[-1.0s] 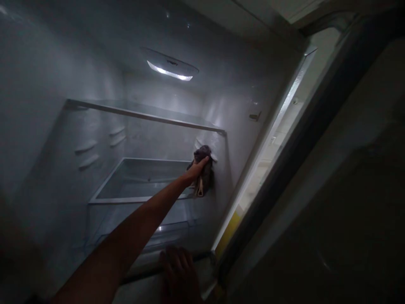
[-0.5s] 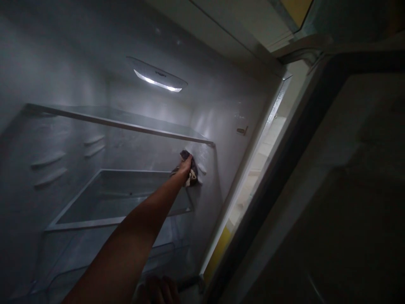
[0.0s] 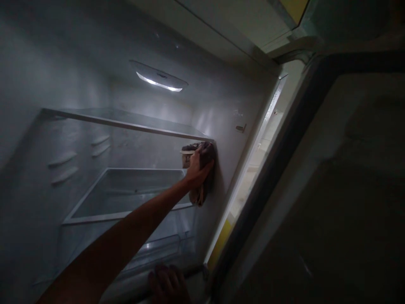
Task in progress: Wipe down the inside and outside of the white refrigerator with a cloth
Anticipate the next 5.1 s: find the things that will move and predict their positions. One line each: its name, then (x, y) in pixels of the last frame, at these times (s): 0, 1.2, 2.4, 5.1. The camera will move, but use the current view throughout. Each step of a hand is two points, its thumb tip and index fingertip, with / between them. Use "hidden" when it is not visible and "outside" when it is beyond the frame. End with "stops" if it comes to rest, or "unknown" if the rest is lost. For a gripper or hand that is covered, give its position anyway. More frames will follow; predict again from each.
dark patterned cloth: (200, 167) (176, 200) outside (161, 122)
left hand: (214, 167)/(207, 151) (184, 210)/(185, 197) outside (173, 128)/(162, 123)
right hand: (150, 291)/(148, 275) outside/(146, 277) (136, 269)/(136, 244) unknown

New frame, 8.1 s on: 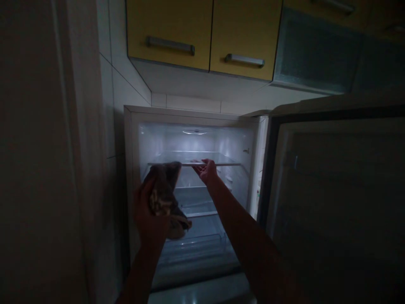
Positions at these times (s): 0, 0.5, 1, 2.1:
dark patterned cloth: (166, 200) (155, 227) (139, 264) (155, 241)
white-rimmed glass shelf: (194, 159) (196, 167) (204, 210) (205, 264)
right hand: (201, 158)/(200, 158) (207, 173)/(208, 168) (214, 238)/(211, 215) outside/(197, 293)

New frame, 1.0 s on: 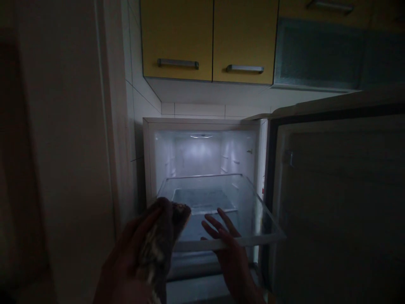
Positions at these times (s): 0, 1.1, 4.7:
dark patterned cloth: (160, 247) (170, 234) hidden
white-rimmed glass shelf: (212, 205) (215, 253) (207, 232)
left hand: (157, 247)/(160, 210) (176, 227)/(179, 212) unknown
right hand: (221, 228)/(218, 210) (216, 297)/(209, 276) (230, 257)/(227, 236)

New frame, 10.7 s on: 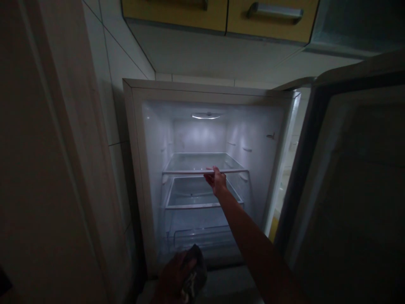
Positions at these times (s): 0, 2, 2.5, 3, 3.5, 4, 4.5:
dark patterned cloth: (193, 273) hidden (208, 170) (187, 174) (191, 170) (191, 202) (224, 201)
right hand: (212, 164)/(208, 168) (196, 284)/(204, 280) (200, 283)/(205, 278) outside/(204, 281) outside/(204, 280) (201, 298)/(204, 280) outside/(204, 281)

